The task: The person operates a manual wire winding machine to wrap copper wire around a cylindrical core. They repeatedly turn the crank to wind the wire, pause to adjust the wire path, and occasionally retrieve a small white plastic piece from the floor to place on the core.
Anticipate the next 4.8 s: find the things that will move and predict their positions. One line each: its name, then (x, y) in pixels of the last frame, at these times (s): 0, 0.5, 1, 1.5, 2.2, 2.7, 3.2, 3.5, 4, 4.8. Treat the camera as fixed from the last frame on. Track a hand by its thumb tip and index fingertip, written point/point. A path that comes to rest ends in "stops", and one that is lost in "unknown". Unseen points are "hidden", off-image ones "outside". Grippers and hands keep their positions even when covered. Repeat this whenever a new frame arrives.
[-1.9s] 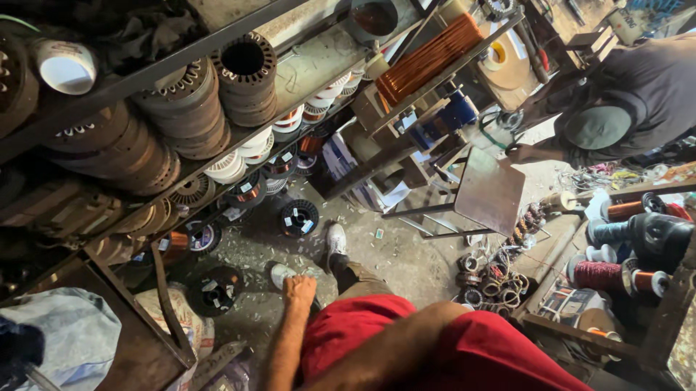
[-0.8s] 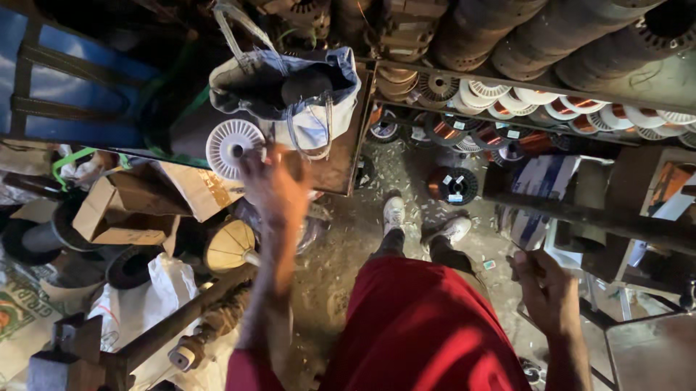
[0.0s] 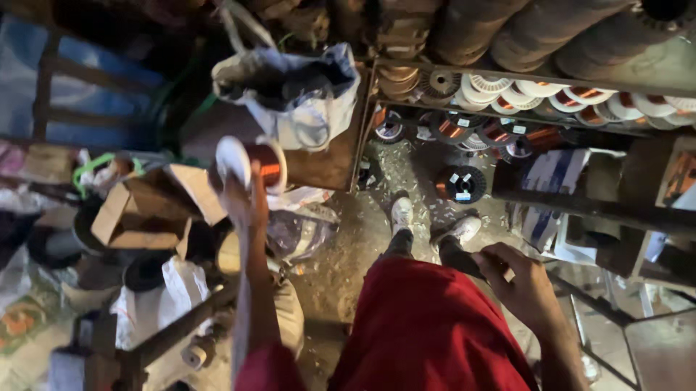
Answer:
white spool of copper wire: (252, 166) (428, 275) (459, 238) (394, 213) (420, 213) stops
wooden winding form with copper coil: (646, 160) (646, 160) (646, 160) (646, 160) (646, 160) (646, 160) (646, 160) (646, 160) (646, 160) (665, 169)
left hand: (257, 164)/(232, 159) (400, 290)/(405, 274) (434, 240)/(445, 225) (407, 206)/(396, 211) (430, 197)/(415, 201) (440, 210)/(424, 194) (481, 247)/(480, 243) (491, 252)/(493, 241) (521, 222)/(522, 222) (617, 158)/(609, 167)
right hand: (478, 259)/(483, 253) (546, 339)/(501, 246) (484, 312)/(460, 317) (519, 313)/(512, 307) (480, 268)/(476, 267) (496, 280)/(497, 279) (500, 267)/(497, 261) (516, 271)/(513, 266) (578, 210)/(569, 208) (604, 180)/(594, 181)

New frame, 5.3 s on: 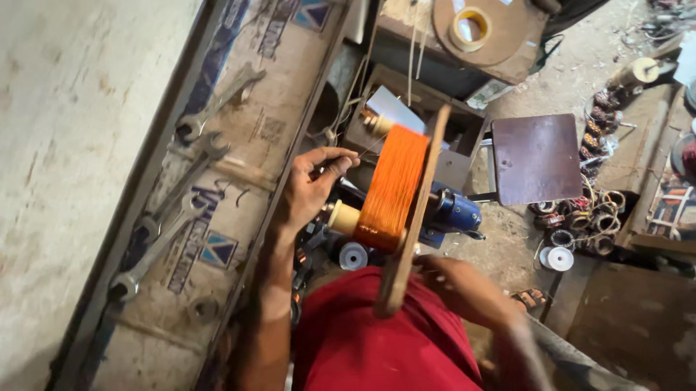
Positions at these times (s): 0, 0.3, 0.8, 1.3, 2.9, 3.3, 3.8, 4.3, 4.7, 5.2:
wooden winding form with copper coil: (395, 187) (410, 177) (394, 173) (405, 178) (420, 206) (420, 206) (411, 195) (394, 197) (372, 204) (350, 204)
left hand: (349, 162)/(356, 156) (342, 204)/(347, 198) (313, 162)/(316, 154) (328, 82)/(331, 78) (447, 248)/(450, 237) (445, 135)/(452, 135) (422, 130)/(426, 118) (404, 152)/(410, 146) (389, 149)/(395, 141) (382, 149)/(393, 143)
right hand: (429, 283)/(414, 265) (393, 199)/(382, 168) (359, 222)/(365, 215) (372, 221)/(364, 210) (466, 250)/(467, 237) (557, 240)/(555, 234) outside unknown

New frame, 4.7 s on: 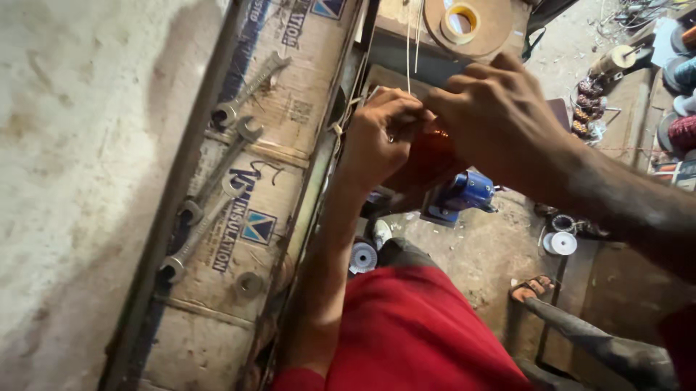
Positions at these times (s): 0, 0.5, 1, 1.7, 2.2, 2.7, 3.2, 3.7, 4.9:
wooden winding form with copper coil: (422, 157) (401, 159) (413, 170) (406, 182) (403, 187) (430, 168) (504, 141) (527, 135) (510, 165)
left hand: (417, 120)/(423, 111) (410, 121)/(422, 112) (410, 124)/(419, 119) (410, 125)/(419, 121) (416, 122)/(418, 120) (432, 126)/(431, 95) (454, 146)/(475, 118) (489, 136)/(490, 128) (478, 128)/(445, 120)
right hand: (435, 124)/(436, 107) (434, 113)/(445, 116) (429, 118)/(449, 128) (423, 129)/(438, 134) (434, 120)/(444, 130) (528, 105)/(532, 107) (508, 149)/(502, 143) (505, 147)/(527, 116) (508, 157)/(517, 131)

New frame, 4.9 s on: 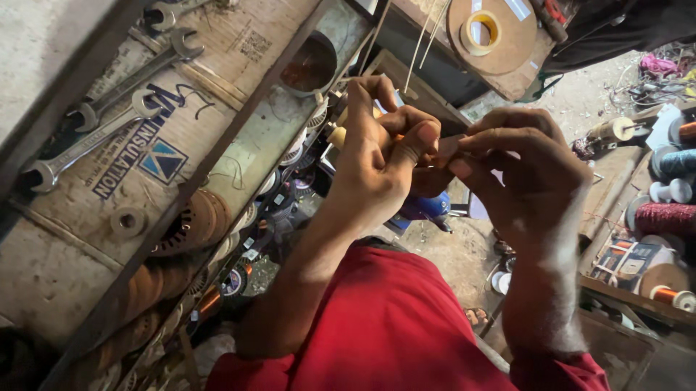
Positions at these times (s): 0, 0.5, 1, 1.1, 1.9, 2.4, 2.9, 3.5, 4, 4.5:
wooden winding form with copper coil: (422, 161) (425, 160) (430, 165) (431, 168) (422, 156) (418, 149) (419, 155) (416, 152) (414, 150) (414, 146)
left hand: (433, 126)/(398, 103) (429, 131)/(382, 108) (437, 137)/(408, 118) (433, 140)/(412, 128) (415, 140)/(395, 125) (421, 155)/(381, 108) (410, 160)/(380, 144) (418, 148)/(385, 102) (414, 147)/(371, 130) (427, 153)/(380, 110)
right hand: (455, 169)/(472, 140) (463, 169)/(441, 145) (461, 162)/(449, 156) (459, 162)/(445, 159) (450, 164)/(445, 149) (457, 167)/(452, 156) (463, 151)/(445, 152) (461, 146)/(448, 138) (468, 144)/(451, 127) (472, 145)/(455, 128)

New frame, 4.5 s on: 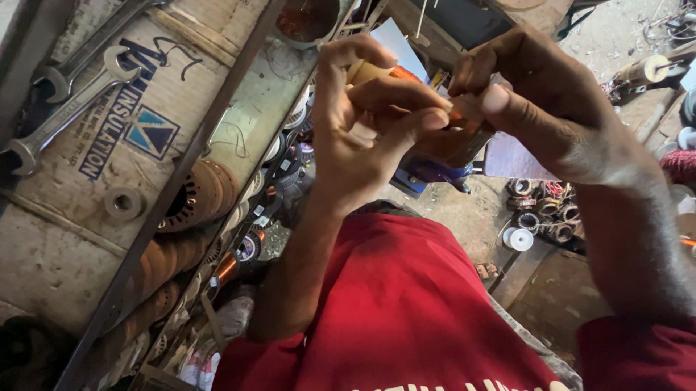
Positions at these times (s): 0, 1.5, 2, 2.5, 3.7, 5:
wooden winding form with copper coil: (424, 109) (409, 101) (403, 96) (402, 96) (389, 104) (393, 99)
black crank handle: (460, 187) (460, 187) (446, 189) (445, 185) (428, 192) (455, 198)
left hand: (441, 115)/(383, 64) (338, 165)/(313, 132) (335, 189)/(344, 192) (332, 205)/(322, 176) (270, 221)/(277, 230) (260, 224)/(271, 234)
right hand: (495, 104)/(474, 84) (486, 85)/(493, 82) (415, 199)/(441, 175) (407, 172)/(458, 184) (395, 182)/(411, 169) (472, 186)/(462, 196)

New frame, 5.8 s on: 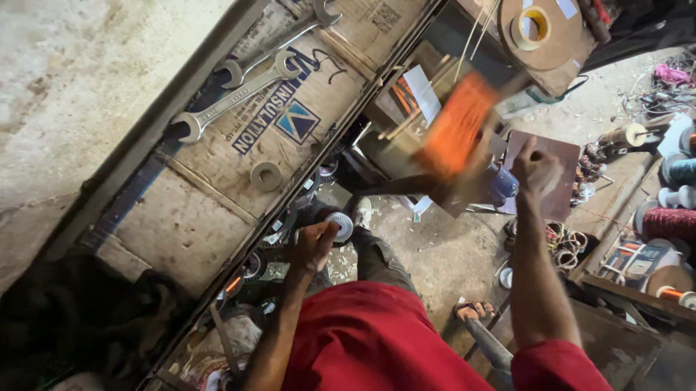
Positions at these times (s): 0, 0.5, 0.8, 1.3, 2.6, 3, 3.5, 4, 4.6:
black crank handle: (522, 174) (480, 220) (511, 220) (516, 175) (494, 202) (496, 229) (524, 180) (480, 226) (524, 177)
left hand: (335, 224)/(330, 240) (333, 220)/(333, 234) (333, 219)/(337, 234) (334, 217)/(336, 226) (336, 214)/(334, 232) (337, 216)/(332, 233) (337, 215)/(330, 233) (338, 215)/(335, 231) (338, 213)/(328, 235)
right hand: (533, 140)/(524, 162) (500, 211)/(490, 216) (568, 208)/(554, 206) (531, 147)/(522, 156) (495, 172)/(502, 169) (527, 216)/(533, 214) (558, 150)/(550, 156) (499, 217)/(493, 215) (557, 150)/(546, 155)

